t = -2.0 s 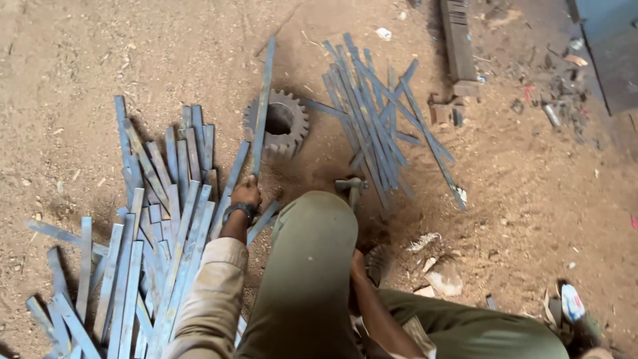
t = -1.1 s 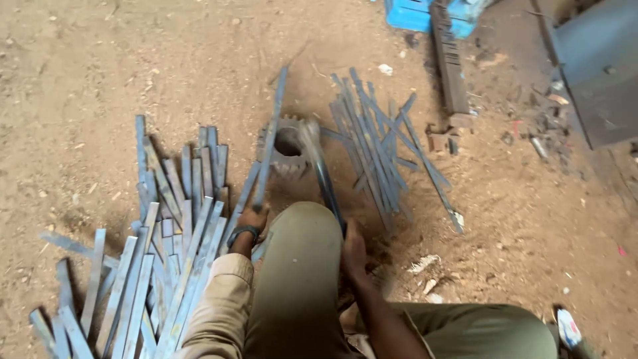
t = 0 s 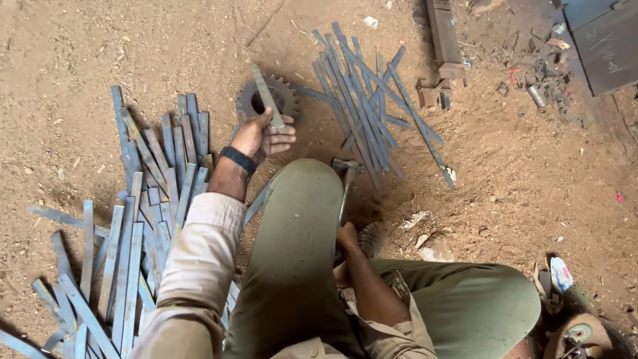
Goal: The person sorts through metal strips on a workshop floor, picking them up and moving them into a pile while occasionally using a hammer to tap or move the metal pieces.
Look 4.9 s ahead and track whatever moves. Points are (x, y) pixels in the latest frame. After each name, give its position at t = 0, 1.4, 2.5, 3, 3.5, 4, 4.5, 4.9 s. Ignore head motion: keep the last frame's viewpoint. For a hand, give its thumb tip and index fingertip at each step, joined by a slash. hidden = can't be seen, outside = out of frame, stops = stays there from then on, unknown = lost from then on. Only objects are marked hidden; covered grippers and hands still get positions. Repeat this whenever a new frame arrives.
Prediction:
hammer: (346, 191) hidden (338, 188) (338, 203) (339, 185) (339, 197) (330, 149) (345, 141)
flat metal strip: hidden hidden (157, 234) (248, 150) (274, 99) (267, 113) (266, 132) (270, 126)
left hand: (266, 111)/(286, 122) (186, 284)/(146, 285) (162, 289)/(153, 299) (246, 168)/(253, 169) (278, 117)/(298, 123) (269, 135)/(280, 137) (263, 177)/(259, 187) (258, 193)/(253, 204)
right hand: (326, 220)/(334, 229) (328, 223)/(333, 231) (321, 222)/(333, 224) (330, 229)/(347, 225) (324, 212)/(335, 222) (328, 207)/(324, 217) (315, 194)/(323, 197) (306, 165)/(309, 140)

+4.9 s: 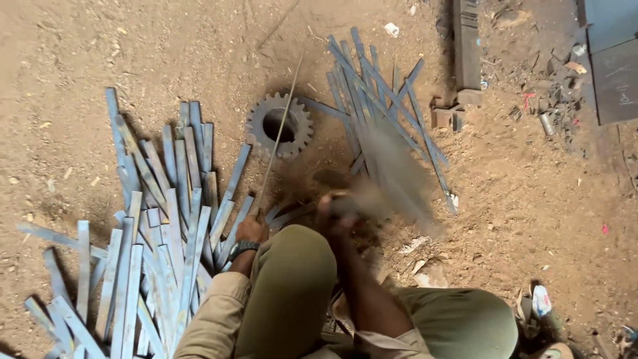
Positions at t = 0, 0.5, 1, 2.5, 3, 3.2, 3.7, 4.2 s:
hammer: (374, 189) (347, 187) (353, 212) (355, 223) (387, 181) (310, 174) (405, 138) (325, 91)
flat metal strip: (279, 135) (270, 143) hidden (278, 109) (265, 131) (253, 133) (257, 149) (254, 163)
left hand: (263, 211)/(256, 219) (260, 222)/(250, 223) (265, 88)/(294, 104) (264, 158)/(267, 158) (254, 210)/(261, 227) (247, 215)/(248, 221) (247, 230)/(247, 242) (241, 249)/(244, 258)
right hand: (326, 212)/(332, 184) (330, 235)/(344, 229) (333, 241)/(351, 240) (336, 258)/(344, 265) (343, 227)/(348, 217) (308, 217)/(312, 207) (329, 192)/(341, 185) (320, 177)/(334, 170)

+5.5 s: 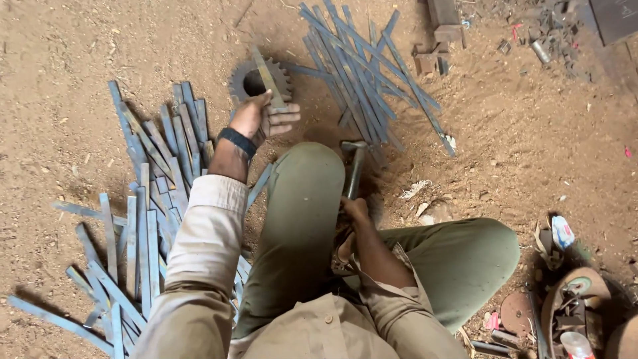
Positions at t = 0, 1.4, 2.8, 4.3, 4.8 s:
hammer: (355, 172) (301, 66) (346, 166) (333, 142) (301, 105)
flat metal strip: (267, 78) (264, 115) (264, 41) (276, 98) (278, 92)
left hand: (267, 90)/(290, 98) (263, 174)/(265, 193) (249, 82)/(270, 89) (266, 138)/(267, 156) (264, 162)/(264, 177)
right hand: (339, 197)/(342, 206) (306, 136)/(316, 127) (335, 193)/(343, 201) (334, 188)/(337, 194) (317, 151)/(318, 152)

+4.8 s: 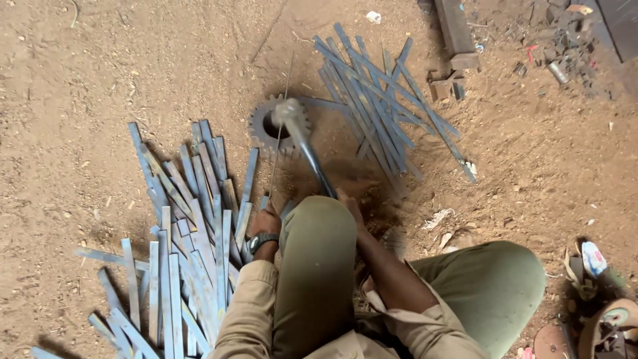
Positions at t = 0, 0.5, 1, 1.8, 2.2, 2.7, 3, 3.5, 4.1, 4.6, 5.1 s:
hammer: (305, 148) (321, 124) (351, 195) (358, 201) (345, 154) (308, 132) (307, 141) (311, 111) (348, 198) (351, 186) (353, 175)
flat metal strip: (280, 130) (275, 177) (270, 145) (272, 118) (276, 134) (272, 115) (273, 130) (263, 181) (261, 174) (274, 146) (280, 139)
left hand: (270, 201)/(270, 215) (265, 255)/(265, 269) (269, 212)/(264, 217) (275, 137)/(282, 136) (270, 176)/(269, 174) (264, 184)/(263, 180) (261, 210)/(260, 206) (256, 270)/(249, 268) (256, 233)/(263, 241) (281, 162)/(301, 169) (293, 159)/(303, 162)
right hand: (324, 194)/(325, 193) (329, 170)/(323, 177) (340, 224)/(353, 225) (348, 231)/(350, 240) (349, 213)/(347, 221) (317, 186)/(326, 174) (315, 194)/(326, 182) (324, 172)/(324, 163) (339, 231)/(355, 224) (349, 220)/(351, 218) (347, 221)/(355, 224)

